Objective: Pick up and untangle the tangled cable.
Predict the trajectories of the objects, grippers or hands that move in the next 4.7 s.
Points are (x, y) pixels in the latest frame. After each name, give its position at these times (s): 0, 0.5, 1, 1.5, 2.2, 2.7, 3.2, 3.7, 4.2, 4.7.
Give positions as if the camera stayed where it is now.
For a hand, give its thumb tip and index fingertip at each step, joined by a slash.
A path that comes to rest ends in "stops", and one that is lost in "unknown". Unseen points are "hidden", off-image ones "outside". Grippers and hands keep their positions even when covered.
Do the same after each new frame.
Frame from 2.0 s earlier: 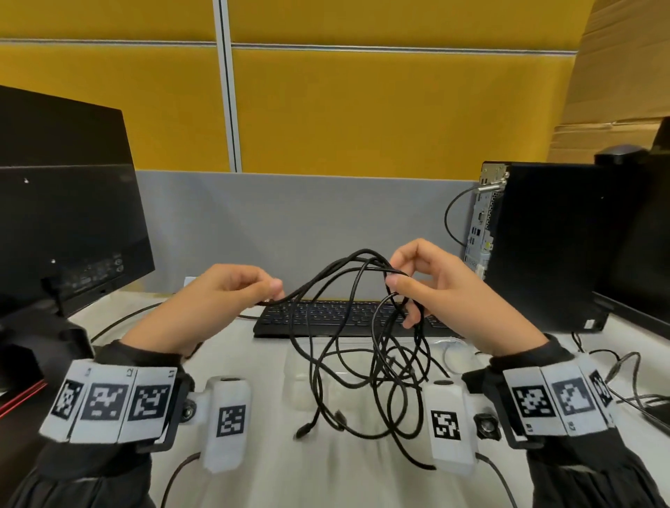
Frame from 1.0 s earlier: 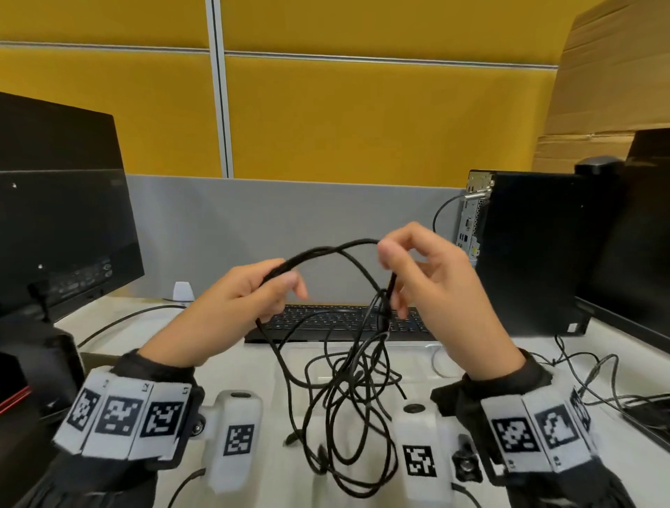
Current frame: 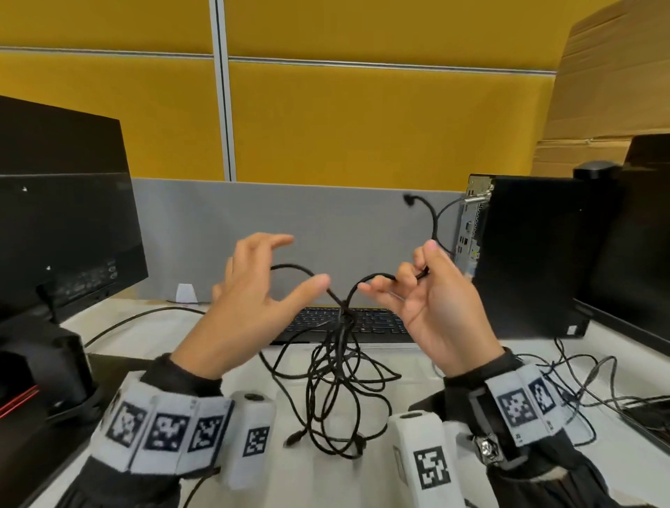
thin black USB cable: (335, 367) (336, 369) (341, 358) (303, 319) (249, 281) (226, 298) (234, 278) (207, 308) (248, 377) (248, 377)
thick black cable: (345, 361) (368, 354) (377, 353) (355, 362) (351, 311) (374, 327) (341, 404) (362, 367) (368, 357) (336, 372)
left hand: (332, 283)/(308, 235) (332, 317)/(337, 333) (340, 284)/(348, 303) (293, 272)/(249, 277) (223, 233)/(223, 251) (192, 241)/(190, 261) (174, 210)/(185, 237) (194, 251)/(192, 269) (382, 389)/(379, 317) (272, 332)/(288, 317)
right hand: (427, 240)/(416, 263) (440, 224)/(418, 237) (403, 242)/(388, 252) (366, 304)/(363, 319) (418, 237)/(415, 264) (424, 259)/(423, 253) (326, 336)/(333, 352) (522, 238)/(515, 243) (475, 220)/(461, 235) (571, 190)/(548, 198)

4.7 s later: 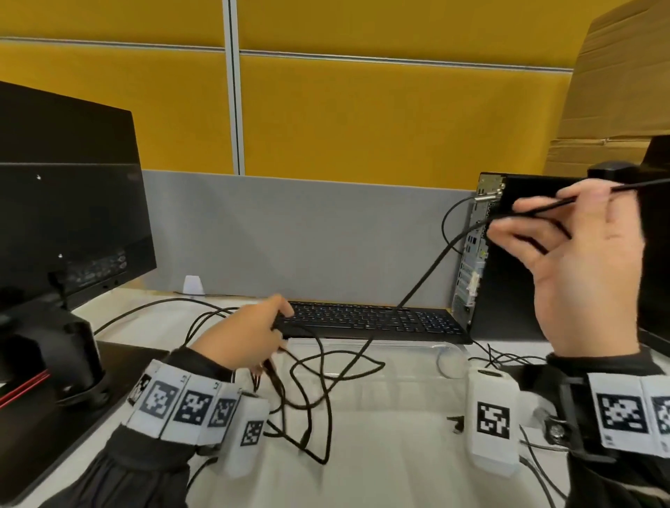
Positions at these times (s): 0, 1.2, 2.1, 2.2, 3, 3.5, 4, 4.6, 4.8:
thin black USB cable: (209, 325) (209, 325) (209, 325) (209, 325) (209, 325) (209, 325) (209, 325) (248, 363) (249, 370)
thick black cable: (340, 367) (346, 391) (349, 343) (344, 354) (326, 386) (342, 420) (371, 390) (536, 412) (536, 412)
left hand: (277, 325)/(293, 311) (335, 286)/(347, 282) (249, 288)/(261, 303) (252, 276)/(260, 296) (312, 304)/(300, 315) (260, 262)/(285, 257) (298, 271)/(315, 253) (247, 322)/(233, 306) (257, 327)/(245, 309)
right hand: (587, 189)/(562, 196) (341, 304)/(344, 292) (632, 253)/(608, 244) (632, 247)/(607, 240) (488, 219)/(473, 243) (413, 280)/(412, 277) (403, 279)/(426, 311) (577, 268)/(618, 257) (411, 297)/(421, 275)

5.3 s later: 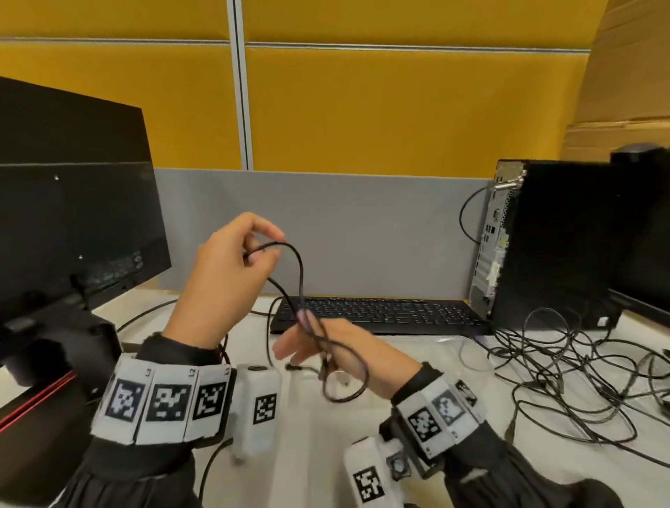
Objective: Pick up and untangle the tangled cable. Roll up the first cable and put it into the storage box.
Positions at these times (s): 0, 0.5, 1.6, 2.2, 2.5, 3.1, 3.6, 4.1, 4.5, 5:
thin black USB cable: (304, 319) (331, 288) (379, 300) (408, 241) (446, 257) (431, 354) (430, 321) (378, 275) (371, 282) (378, 258)
left hand: (279, 243)/(286, 237) (298, 239)/(297, 200) (350, 253)/(360, 277) (243, 233)/(250, 245) (218, 228)/(222, 237) (375, 275)/(372, 290) (381, 254)/(399, 278) (353, 211)/(385, 214) (361, 254)/(361, 264) (388, 235)/(409, 223)
right hand: (296, 310)/(278, 348) (358, 278)/(341, 281) (399, 281)/(402, 273) (617, 225)/(637, 199) unknown

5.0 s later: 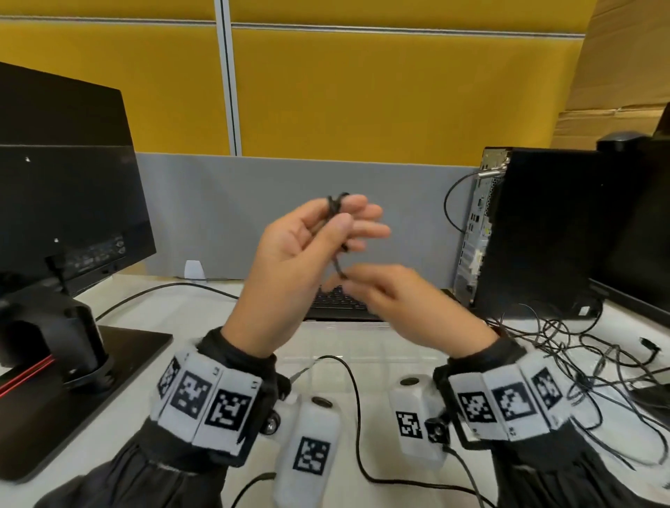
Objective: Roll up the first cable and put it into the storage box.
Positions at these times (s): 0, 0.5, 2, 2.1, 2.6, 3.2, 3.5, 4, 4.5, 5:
thin black USB cable: (339, 241) (369, 259) (354, 251) (331, 236) (362, 263) (278, 217) (297, 241) (334, 254) (356, 271) (330, 253)
left hand: (347, 218)/(368, 206) (368, 236)/(402, 273) (369, 250)/(378, 254) (350, 238)/(354, 223) (377, 259)/(388, 280) (262, 186)/(289, 190) (286, 203)/(331, 243) (331, 220)/(360, 239) (371, 256)/(379, 287) (335, 221)/(354, 256)
right hand: (340, 282)/(314, 290) (387, 216)/(370, 231) (371, 250)/(355, 269) (351, 286)/(339, 304) (374, 235)/(370, 243) (369, 321)/(359, 345) (325, 314)/(323, 340) (341, 300)/(329, 320) (378, 232)/(370, 250) (342, 288)/(340, 318)

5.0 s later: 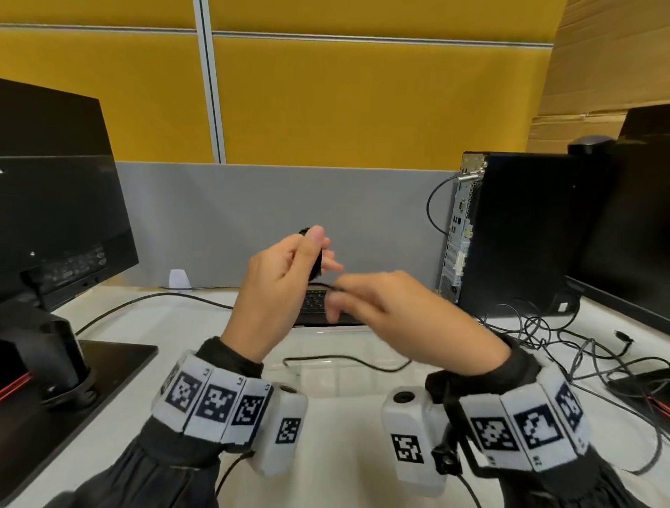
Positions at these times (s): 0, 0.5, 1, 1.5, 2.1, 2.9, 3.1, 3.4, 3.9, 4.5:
thin black USB cable: (314, 260) (312, 242) (309, 271) (197, 219) (349, 296) (287, 235) (288, 239) (317, 260) (348, 273) (341, 257)
left hand: (318, 229)/(339, 261) (303, 217)/(326, 227) (341, 291)/(339, 275) (225, 216)/(216, 204) (355, 294)/(371, 308) (280, 224)/(290, 209) (289, 234)/(295, 215) (314, 222)/(342, 266) (349, 258)/(361, 284) (343, 242)/(349, 261)
right hand: (327, 294)/(325, 323) (336, 301)/(322, 322) (335, 286)/(334, 313) (332, 312)/(335, 345) (411, 233)/(400, 254) (329, 327)/(324, 351) (323, 340)/(306, 353) (317, 319)/(305, 343) (358, 243)/(354, 275) (348, 237)/(342, 263)

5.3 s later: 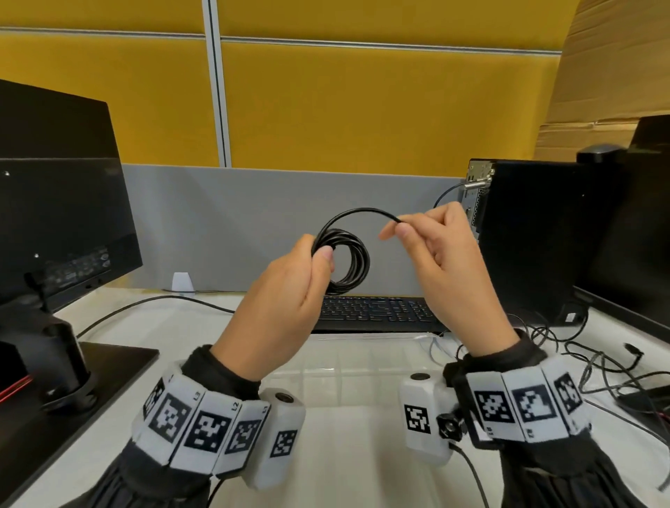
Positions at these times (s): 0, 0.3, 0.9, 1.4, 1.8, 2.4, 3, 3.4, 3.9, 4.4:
thin black USB cable: (341, 259) (350, 265) (344, 274) (345, 278) (337, 284) (327, 276) (353, 265) stops
left hand: (330, 246)/(331, 275) (340, 254)/(343, 280) (336, 261)/(345, 279) (340, 267)/(335, 284) (334, 270)/(329, 289) (318, 263)/(309, 275) (343, 250)/(345, 277) (342, 252)/(350, 270) (343, 250)/(340, 283) (345, 251)/(364, 262)
right hand: (399, 225)/(378, 233) (371, 243)/(353, 241) (356, 259)/(340, 256) (336, 273)/(332, 255) (361, 250)/(357, 252) (390, 278)/(363, 272) (384, 232)/(368, 236) (382, 237)/(358, 238) (384, 239)/(361, 239) (385, 238)/(364, 237)

